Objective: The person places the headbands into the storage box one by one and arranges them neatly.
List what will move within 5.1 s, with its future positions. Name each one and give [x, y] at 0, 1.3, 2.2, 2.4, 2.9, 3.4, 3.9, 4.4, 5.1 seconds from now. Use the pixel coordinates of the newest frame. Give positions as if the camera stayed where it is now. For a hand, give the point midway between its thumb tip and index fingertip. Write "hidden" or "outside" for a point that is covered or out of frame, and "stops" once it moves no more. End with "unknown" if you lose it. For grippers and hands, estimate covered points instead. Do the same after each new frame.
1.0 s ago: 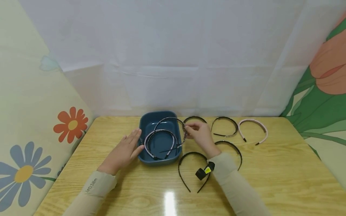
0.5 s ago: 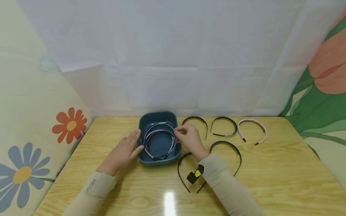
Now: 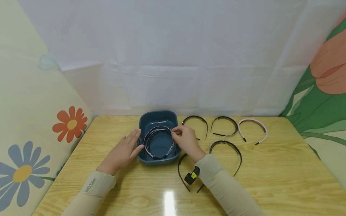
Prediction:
right hand: [160, 131] [168, 133] [207, 121] [216, 122] [235, 123] [253, 126] [258, 135] [255, 139] [254, 141]

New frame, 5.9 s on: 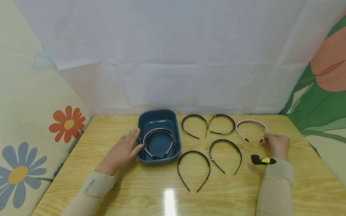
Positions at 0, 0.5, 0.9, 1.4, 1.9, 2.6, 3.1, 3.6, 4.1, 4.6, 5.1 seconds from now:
pink headband: [252, 130] [252, 129] [254, 123] [247, 117] [236, 114] [215, 112] [198, 116] [186, 119] [173, 124] [164, 130] [159, 136]
right hand: [251, 135] [252, 130] [253, 129] [246, 125] [237, 121] [215, 119] [200, 120] [190, 122] [178, 126] [168, 128] [160, 131]

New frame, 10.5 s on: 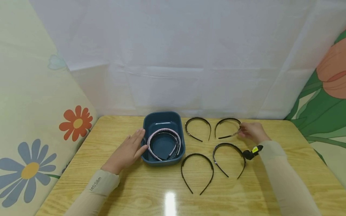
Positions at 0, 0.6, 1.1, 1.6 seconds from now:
black headband with silver ornament: [228, 128] [223, 124] [215, 123] hidden
right hand: [227, 125] [223, 120] [216, 118] unknown

